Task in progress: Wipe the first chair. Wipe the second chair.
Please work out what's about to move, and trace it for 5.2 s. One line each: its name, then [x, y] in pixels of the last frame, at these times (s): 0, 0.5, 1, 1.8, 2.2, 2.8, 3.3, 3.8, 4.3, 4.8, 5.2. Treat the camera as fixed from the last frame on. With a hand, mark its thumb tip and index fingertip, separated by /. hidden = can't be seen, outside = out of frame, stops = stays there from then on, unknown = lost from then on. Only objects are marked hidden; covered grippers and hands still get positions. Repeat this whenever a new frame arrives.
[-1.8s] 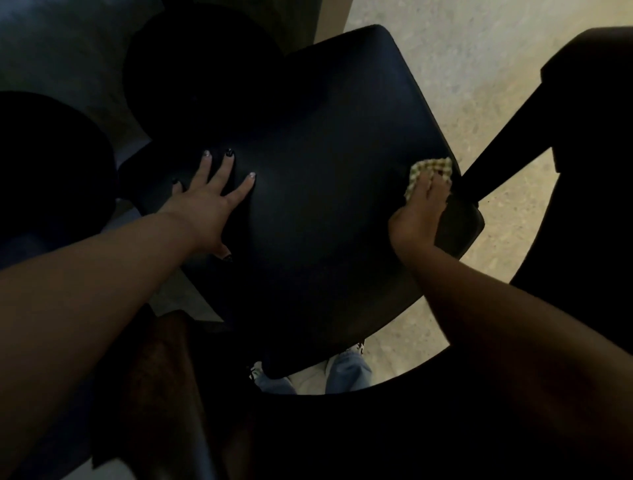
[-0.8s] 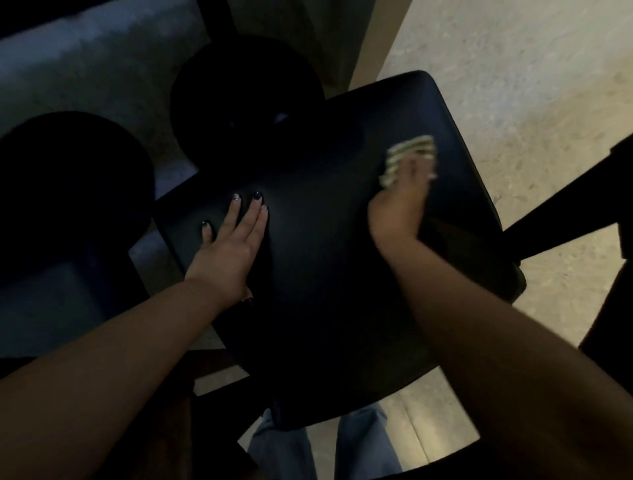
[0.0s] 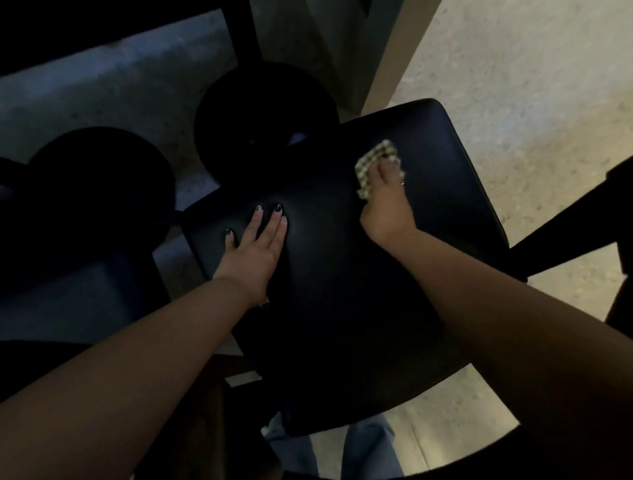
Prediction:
yellow checkered cloth: [377, 166] [416, 207] outside outside outside outside outside hidden hidden hidden hidden
black padded chair with wooden arms: [366, 292] [366, 292] [366, 292] [335, 311] [346, 327] [349, 295] [344, 258] [369, 254] stops
left hand: [264, 304]/[278, 217] [323, 277]/[321, 214] [536, 408]/[465, 305] [629, 353]/[586, 357] outside/[564, 351] outside/[527, 300] [583, 226]/[507, 260] outside unknown
right hand: [371, 206]/[375, 163] [409, 232]/[444, 160] outside outside outside outside outside unknown

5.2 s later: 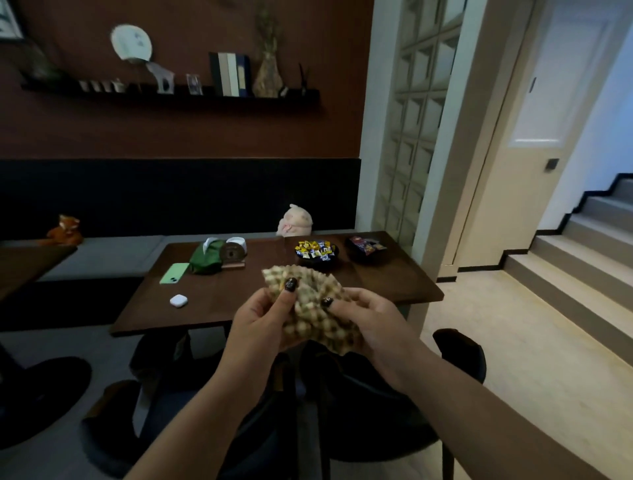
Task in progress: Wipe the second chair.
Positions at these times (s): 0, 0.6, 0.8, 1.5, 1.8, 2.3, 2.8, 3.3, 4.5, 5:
yellow checkered cloth: [313, 308] [271, 386] [223, 385] [114, 365] [145, 361] [157, 314] [174, 261] [176, 248] [178, 384] [302, 383]
left hand: [295, 289]/[304, 291] [210, 363]/[214, 386] [180, 344]/[195, 356] [42, 340]/[54, 342] [71, 333]/[130, 346] [88, 287]/[104, 267] [85, 232]/[86, 233] [79, 213]/[94, 227] [144, 344]/[142, 350] [222, 375]/[224, 370]
right hand: [324, 301]/[323, 297] [337, 357]/[343, 326] [256, 368]/[249, 355] [162, 281]/[156, 285] [213, 259]/[210, 261] [217, 298]/[224, 266] [232, 233]/[236, 224] [239, 202]/[242, 212] [185, 358]/[195, 351] [309, 364]/[312, 361]

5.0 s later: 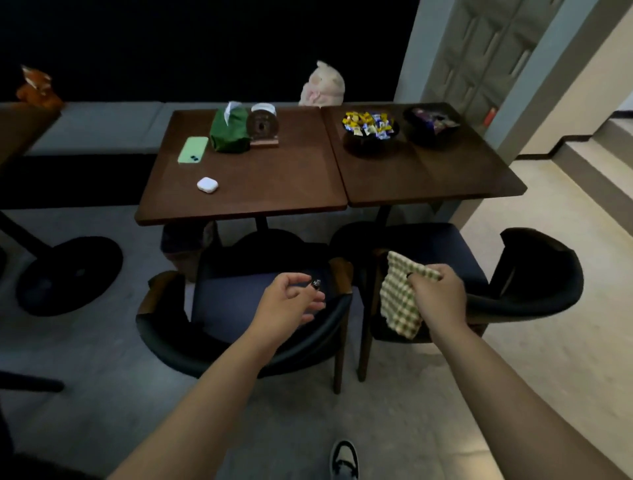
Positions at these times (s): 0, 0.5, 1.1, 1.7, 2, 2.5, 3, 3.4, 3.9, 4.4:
yellow checkered cloth: [403, 293] [339, 267] [322, 294] [329, 263] [330, 259] [329, 262] [349, 270] [350, 279] [331, 275] hidden
left hand: [312, 284]/[310, 277] [314, 276]/[317, 281] [302, 285]/[313, 287] [322, 291]/[328, 292] [332, 294]/[334, 292] [328, 301]/[331, 294] [334, 279]/[330, 270] [337, 276]/[331, 268] [312, 281]/[319, 281] [299, 286]/[308, 288]
right hand: [413, 273]/[416, 269] [344, 269]/[344, 279] [321, 282]/[318, 269] [320, 278]/[323, 266] [334, 260]/[332, 266] [332, 259]/[330, 265] [350, 272]/[341, 277] [343, 282]/[337, 288] [335, 279]/[335, 258] [321, 297]/[322, 288]

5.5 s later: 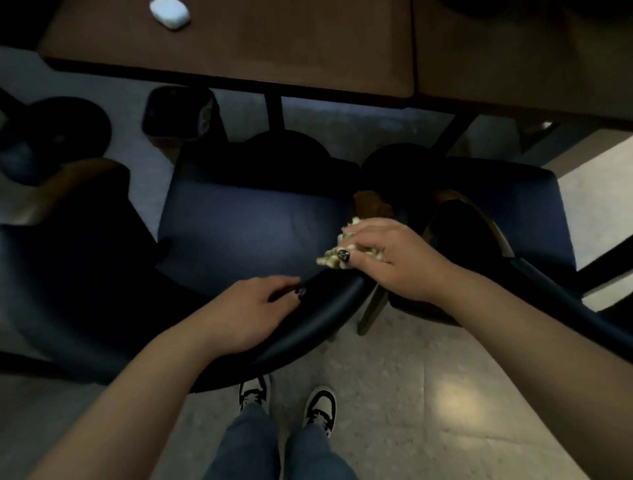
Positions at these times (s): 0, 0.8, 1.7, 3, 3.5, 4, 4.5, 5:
yellow checkered cloth: [344, 249] [87, 323] [11, 184] [51, 180] [23, 214] [73, 208] [108, 220] [114, 234]
left hand: [299, 291]/[303, 273] [40, 238]/[8, 200] outside/[40, 213] [26, 207]/[26, 196] outside [32, 179]/[65, 184] [55, 178]/[83, 191] [50, 175]/[84, 187]
right hand: [346, 253]/[337, 248] [72, 335]/[96, 326] outside/[24, 190] [44, 170]/[55, 185] [8, 217]/[39, 217] [74, 198]/[58, 210] [114, 207]/[96, 216] [118, 232]/[111, 246]

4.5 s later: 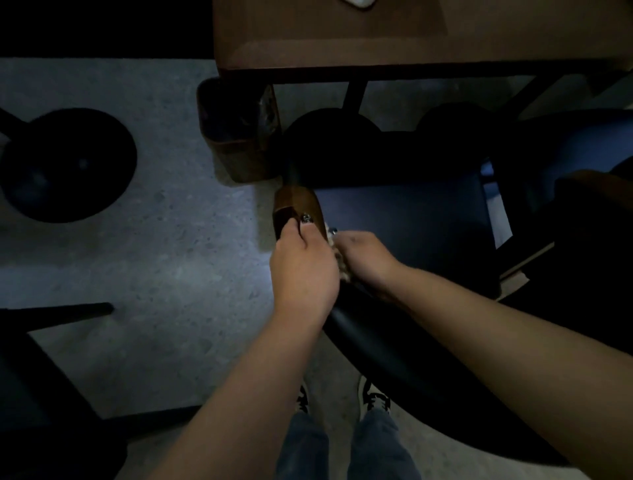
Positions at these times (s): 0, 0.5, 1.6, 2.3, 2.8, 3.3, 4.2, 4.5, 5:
yellow checkered cloth: [338, 255] [339, 269] [351, 278] [375, 300] [386, 327] [519, 407] [549, 265] [523, 272] [595, 347]
left hand: [301, 220]/[302, 226] [306, 218]/[305, 222] [304, 268]/[328, 272] [318, 264]/[283, 243] [342, 267]/[324, 240] [495, 330]/[462, 291] [505, 341]/[469, 322] [507, 341]/[466, 323] [509, 346]/[469, 333]
right hand: [332, 238]/[331, 254] [341, 265]/[343, 283] [365, 285]/[352, 295] [395, 310]/[370, 303] [404, 358]/[387, 313] [559, 437]/[518, 394] [555, 263]/[543, 245] [527, 264]/[521, 260] [626, 348]/[580, 344]

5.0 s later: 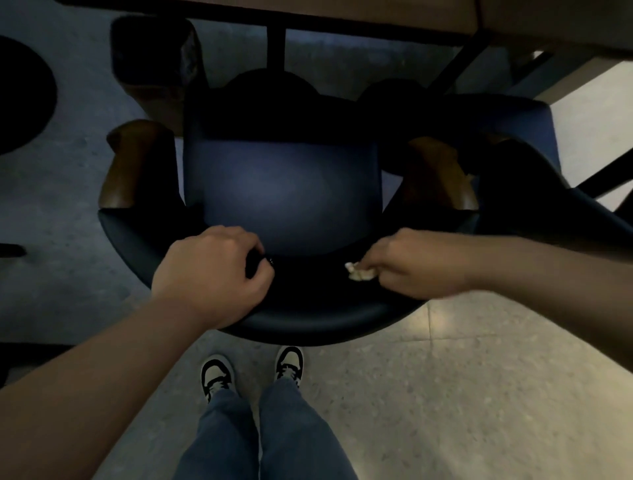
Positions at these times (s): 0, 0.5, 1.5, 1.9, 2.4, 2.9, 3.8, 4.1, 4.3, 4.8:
yellow checkered cloth: [361, 271] [353, 236] [321, 259] [307, 255] [285, 308] [287, 255] [199, 268] [244, 238] [227, 231] [167, 210]
left hand: [268, 258]/[260, 254] [266, 260]/[259, 258] [263, 254]/[258, 252] [259, 253]/[258, 253] [246, 248]/[250, 246] [161, 199]/[108, 165] [112, 208]/[102, 185] [115, 210]/[109, 187] [116, 207]/[104, 185] [118, 208]/[91, 177]
right hand: [375, 270]/[358, 271] [352, 239]/[360, 236] [326, 256]/[323, 261] [316, 252]/[316, 259] [311, 314]/[265, 296] [294, 253]/[290, 260] [227, 287]/[189, 255] [246, 241]/[249, 255] [237, 239]/[240, 248] [149, 192]/[133, 196]

